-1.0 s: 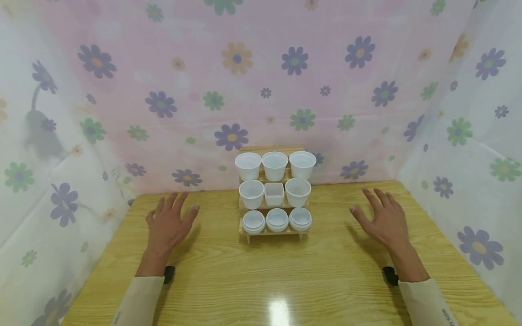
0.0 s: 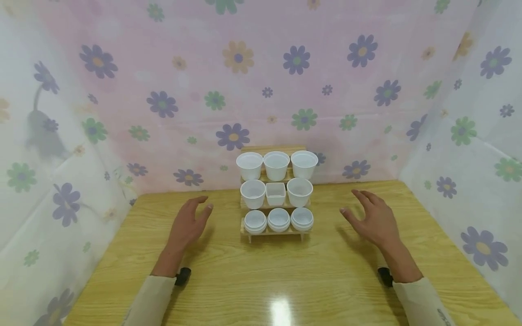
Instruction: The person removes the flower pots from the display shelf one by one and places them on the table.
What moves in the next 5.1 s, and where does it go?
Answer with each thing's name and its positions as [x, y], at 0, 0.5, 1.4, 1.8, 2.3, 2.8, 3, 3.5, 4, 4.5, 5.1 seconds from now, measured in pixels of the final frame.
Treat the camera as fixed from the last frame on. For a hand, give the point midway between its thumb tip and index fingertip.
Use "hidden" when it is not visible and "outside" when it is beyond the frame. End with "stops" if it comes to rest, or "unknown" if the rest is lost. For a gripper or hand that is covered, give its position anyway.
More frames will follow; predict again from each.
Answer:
left hand: [204, 201] [222, 203] [237, 210] [240, 215] stops
right hand: [342, 200] [325, 198] [310, 205] [305, 211] [300, 217] [298, 220] stops

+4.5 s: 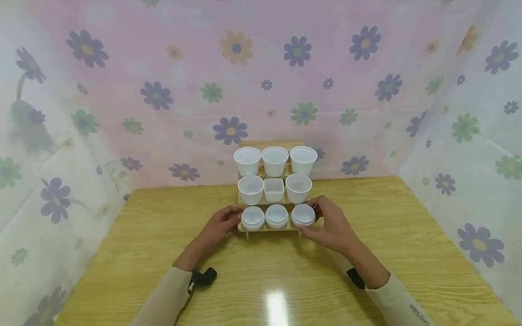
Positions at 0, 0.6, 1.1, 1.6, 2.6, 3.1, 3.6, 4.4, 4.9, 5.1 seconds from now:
small round white pot: [303, 215] [301, 217] [295, 220] [285, 226] [259, 241] [255, 244] [253, 249] stops
right hand: [298, 218] [296, 220] [290, 224] [281, 229] [254, 244] [248, 247] [249, 251] [246, 251] [252, 246] [256, 237]

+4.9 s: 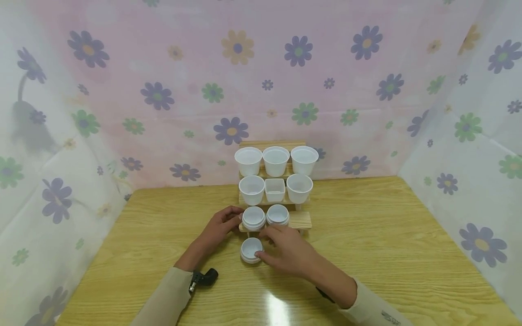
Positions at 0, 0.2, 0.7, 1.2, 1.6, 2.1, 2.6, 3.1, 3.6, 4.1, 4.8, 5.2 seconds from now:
small round white pot: [277, 216] [277, 216] [277, 216] [277, 216] [277, 216] [277, 216] [279, 217] [281, 220] [279, 227] [280, 235] [279, 243] [278, 246]
right hand: [253, 246] [257, 238] [271, 221] [272, 218] [272, 218] [273, 217] [273, 217] [273, 222] [272, 228] [272, 236] [271, 245] [270, 247]

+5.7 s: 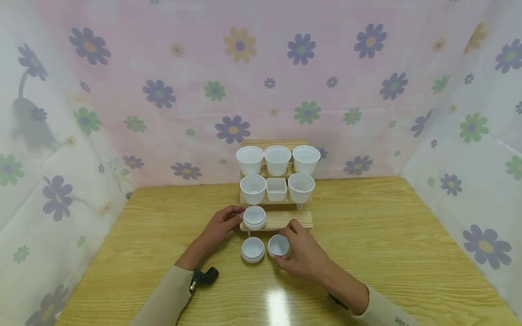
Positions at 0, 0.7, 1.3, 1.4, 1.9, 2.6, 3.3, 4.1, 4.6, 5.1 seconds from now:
small round white pot: [254, 217] [254, 217] [254, 217] [254, 217] [254, 217] [254, 217] [255, 217] [256, 217] [260, 218] [266, 223]
right hand: [271, 247] [270, 246] [270, 246] [270, 246] [271, 237] [259, 222] [249, 219] [250, 219] [253, 221] [260, 226]

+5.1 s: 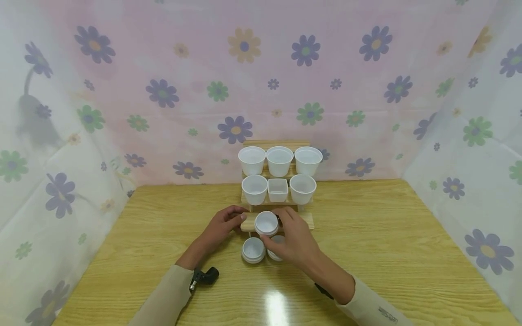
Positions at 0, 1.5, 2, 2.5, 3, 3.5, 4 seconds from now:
small round white pot: [267, 224] [297, 234] [300, 236] [302, 241] [303, 245] stops
right hand: [261, 227] [290, 237] [294, 238] [297, 245] [297, 248] [297, 248] [302, 238]

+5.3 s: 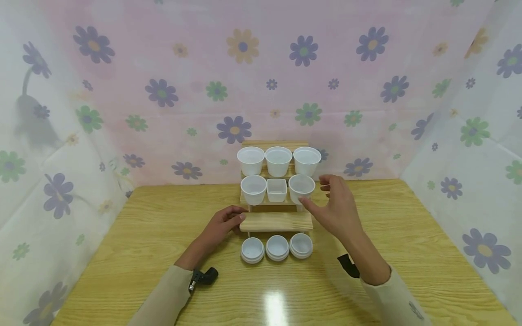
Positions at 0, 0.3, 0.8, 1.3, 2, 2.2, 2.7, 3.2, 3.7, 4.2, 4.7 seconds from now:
tapered white plastic pot: [301, 187] [301, 187] [302, 187] [302, 187] [304, 186] [304, 186] [301, 189] [297, 192] [292, 196] [283, 203] [277, 209]
right hand: [305, 190] [300, 186] [296, 187] [295, 187] [298, 186] [298, 186] [294, 190] [290, 193] [285, 197] [276, 204] [269, 209]

